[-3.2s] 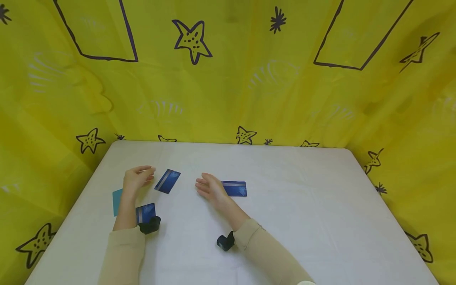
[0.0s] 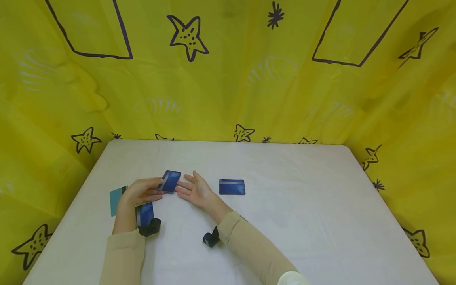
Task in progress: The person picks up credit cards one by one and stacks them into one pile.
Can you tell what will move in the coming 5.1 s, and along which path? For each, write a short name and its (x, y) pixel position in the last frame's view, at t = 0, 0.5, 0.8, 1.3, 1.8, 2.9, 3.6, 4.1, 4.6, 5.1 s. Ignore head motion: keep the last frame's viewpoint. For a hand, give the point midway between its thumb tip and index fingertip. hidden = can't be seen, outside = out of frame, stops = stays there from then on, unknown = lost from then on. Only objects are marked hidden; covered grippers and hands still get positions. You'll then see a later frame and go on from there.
dark blue credit card with silver stripe: (170, 181) (174, 178) (179, 177) (193, 186) (200, 194) (221, 182) (232, 186) stops
left hand: (165, 180) (169, 180) (174, 179) (188, 186) (196, 193) (213, 187) (224, 188) stops
right hand: (191, 174) (194, 172) (199, 173) (209, 178) (215, 189) (235, 185) (247, 189) stops

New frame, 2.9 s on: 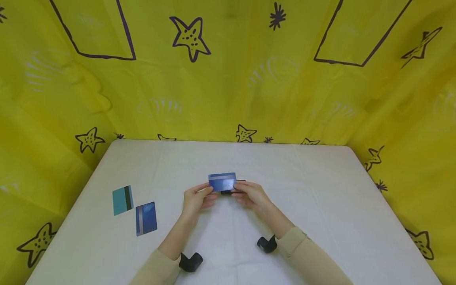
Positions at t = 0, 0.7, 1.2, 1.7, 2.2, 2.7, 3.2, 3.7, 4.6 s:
dark blue credit card with silver stripe: (222, 182) (234, 186) stops
left hand: (215, 187) (226, 188) (226, 187) (226, 188) (226, 188) (226, 188) (226, 188) (225, 187) (183, 186)
right hand: (237, 185) (248, 189) (248, 188) (248, 188) (248, 188) (248, 187) (248, 188) (248, 188) (229, 183)

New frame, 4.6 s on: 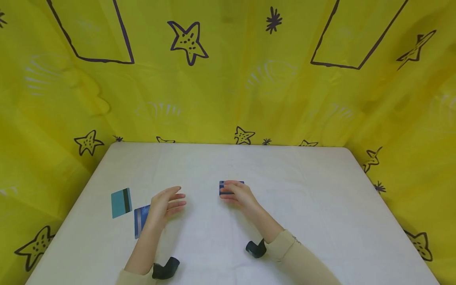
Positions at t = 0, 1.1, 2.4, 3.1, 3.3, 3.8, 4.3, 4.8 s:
dark blue credit card with silver stripe: (142, 220) (142, 220) (146, 218) (144, 218) (146, 217) (157, 213) (176, 216) (184, 218)
left hand: (181, 188) (118, 211) (128, 211) (138, 215) (141, 216) (151, 214) (171, 214) (180, 214)
right hand: (228, 185) (178, 202) (165, 203) (165, 202) (167, 200) (175, 198) (187, 199) (196, 207)

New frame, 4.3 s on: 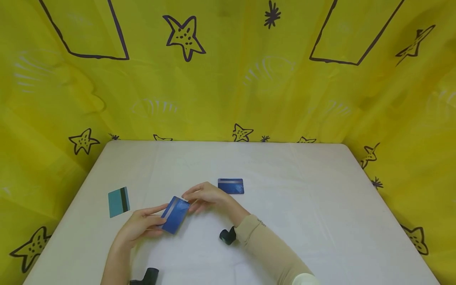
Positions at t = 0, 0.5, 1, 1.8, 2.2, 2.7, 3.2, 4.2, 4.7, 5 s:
dark blue credit card with silver stripe: (175, 215) (182, 216) (191, 195) (205, 187) (218, 186) (229, 186) stops
left hand: (169, 213) (179, 213) (180, 200) (197, 192) (210, 190) (221, 187) stops
right hand: (186, 198) (195, 206) (206, 190) (221, 187) (233, 186) (243, 187) stops

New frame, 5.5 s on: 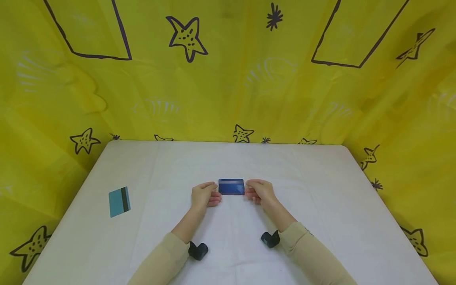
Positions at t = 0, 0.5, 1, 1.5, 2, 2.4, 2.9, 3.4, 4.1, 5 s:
teal credit card with black stripe: (120, 202) (120, 202) (120, 202) (120, 202) (120, 202) (120, 202) (120, 202) (125, 200) (128, 197) (131, 196)
left hand: (219, 184) (187, 182) (142, 188) (106, 195) (96, 198) (91, 199) (94, 199) (100, 198) (106, 195) (117, 195)
right hand: (249, 183) (228, 177) (202, 179) (177, 184) (160, 186) (149, 188) (148, 190) (147, 191) (154, 185) (158, 185)

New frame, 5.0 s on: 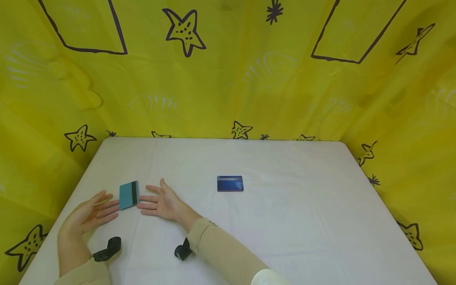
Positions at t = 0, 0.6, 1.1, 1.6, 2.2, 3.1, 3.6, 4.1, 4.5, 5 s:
teal credit card with black stripe: (129, 195) (130, 195) (139, 190) (150, 185) (158, 185) (170, 201) (178, 195) (189, 188) (199, 187) (212, 184)
left hand: (114, 193) (124, 199) (135, 195) (146, 191) (150, 189) (160, 199) (167, 194) (177, 189) (188, 188) (204, 186)

